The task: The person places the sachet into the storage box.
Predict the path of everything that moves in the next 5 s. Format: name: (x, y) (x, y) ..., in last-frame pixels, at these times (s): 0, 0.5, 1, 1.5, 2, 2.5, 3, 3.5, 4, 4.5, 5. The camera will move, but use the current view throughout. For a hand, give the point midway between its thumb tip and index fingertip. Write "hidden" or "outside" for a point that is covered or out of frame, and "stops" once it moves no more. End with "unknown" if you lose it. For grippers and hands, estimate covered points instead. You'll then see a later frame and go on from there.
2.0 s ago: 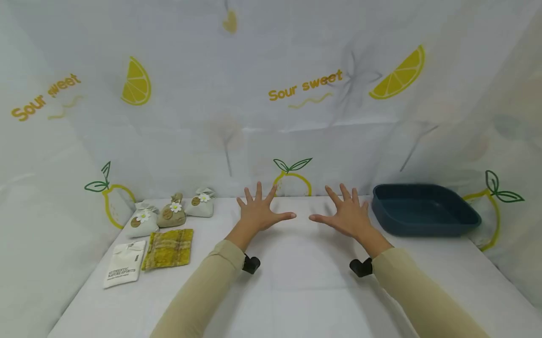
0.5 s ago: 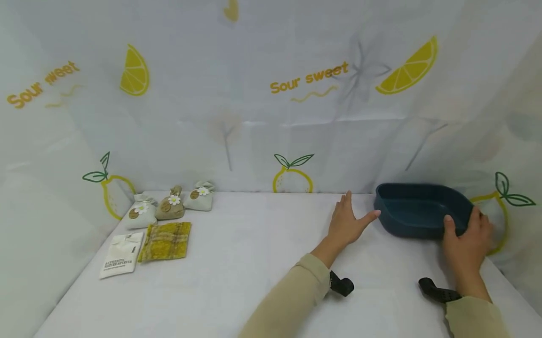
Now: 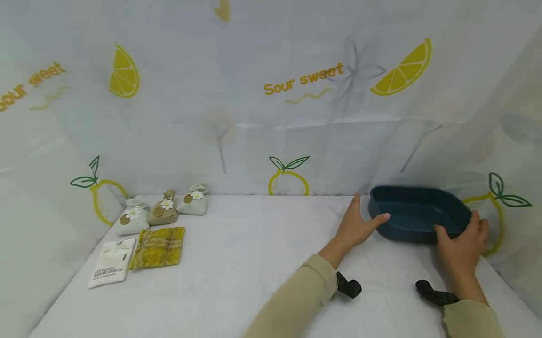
dark blue storage box: (421, 214) (415, 215) (404, 215) (383, 214) (353, 210) (324, 211) (301, 211) (276, 212) stops
left hand: (380, 203) (384, 207) (373, 207) (351, 206) (321, 202) (290, 202) (267, 204) (241, 206) (239, 205) (236, 195) (221, 196)
right hand: (469, 220) (469, 223) (459, 223) (430, 217) (396, 212) (365, 211) (340, 210) (313, 211) (310, 210) unknown

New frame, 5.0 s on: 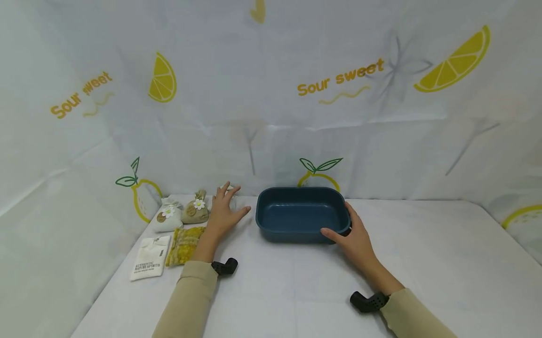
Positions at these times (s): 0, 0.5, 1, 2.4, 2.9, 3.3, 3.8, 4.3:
white sachet with flower: (226, 198) (226, 198) (231, 204) (233, 209) (233, 206) (237, 195) (265, 197) (285, 202)
left hand: (250, 197) (242, 199) (248, 204) (248, 211) (249, 206) (255, 194) (282, 195) (303, 202)

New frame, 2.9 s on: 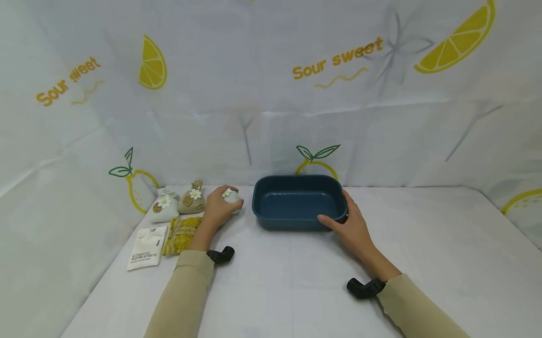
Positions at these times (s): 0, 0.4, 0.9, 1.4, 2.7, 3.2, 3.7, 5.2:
white sachet with flower: (229, 196) (232, 186) (261, 188) (282, 193) (282, 205) (274, 207) stops
left hand: (246, 197) (251, 184) (279, 184) (300, 191) (299, 200) (280, 184) (237, 180) (212, 195)

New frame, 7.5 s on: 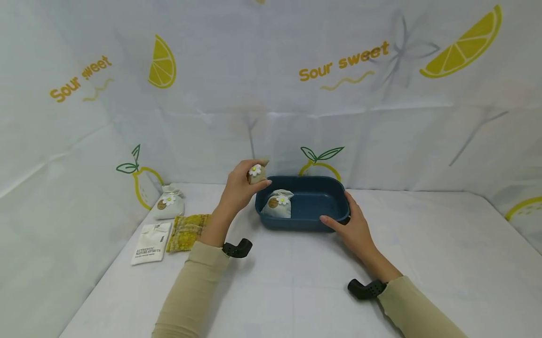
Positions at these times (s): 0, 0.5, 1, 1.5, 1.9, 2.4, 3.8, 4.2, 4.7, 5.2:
brown sachet with flower: (257, 174) (287, 170) (304, 180) (310, 190) (309, 197) (308, 202) (302, 205) stops
left hand: (273, 172) (303, 169) (321, 180) (326, 191) (325, 200) (321, 200) (300, 194) (257, 184) (211, 186) (189, 188)

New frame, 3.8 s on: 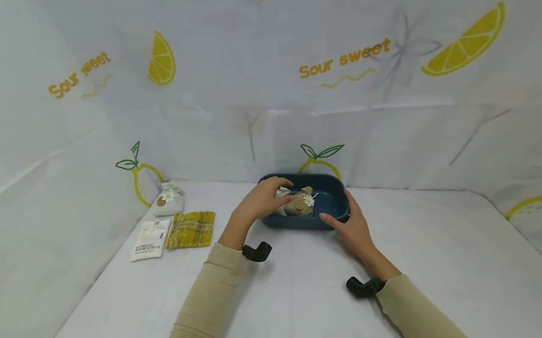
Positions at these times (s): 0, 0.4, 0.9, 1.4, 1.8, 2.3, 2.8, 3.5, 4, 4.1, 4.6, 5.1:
white sachet with flower: (169, 201) (169, 201) (169, 201) (169, 201) (174, 196) (176, 198) (185, 181) (253, 173) (303, 182) (313, 184) (333, 194) (334, 201)
left hand: (299, 192) (257, 181) (210, 183) (188, 185) (185, 192) (186, 198) (196, 180) (263, 172) (316, 181) (326, 182) (346, 193) (345, 199)

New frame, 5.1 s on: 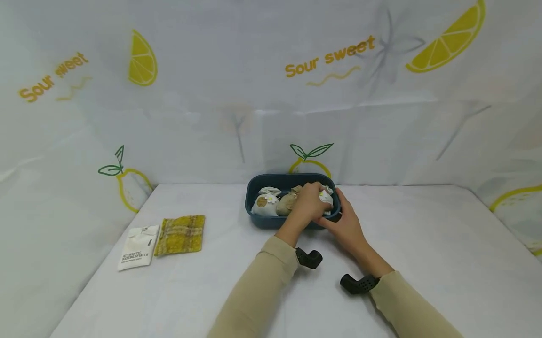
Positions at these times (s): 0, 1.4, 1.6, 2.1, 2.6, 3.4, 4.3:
yellow plaid pouch: (180, 235) (180, 235) (180, 235) (180, 235) (180, 235) (186, 232) (191, 230)
left hand: (336, 198) (335, 197) (320, 195) (245, 203) (210, 210) (202, 233) (207, 228)

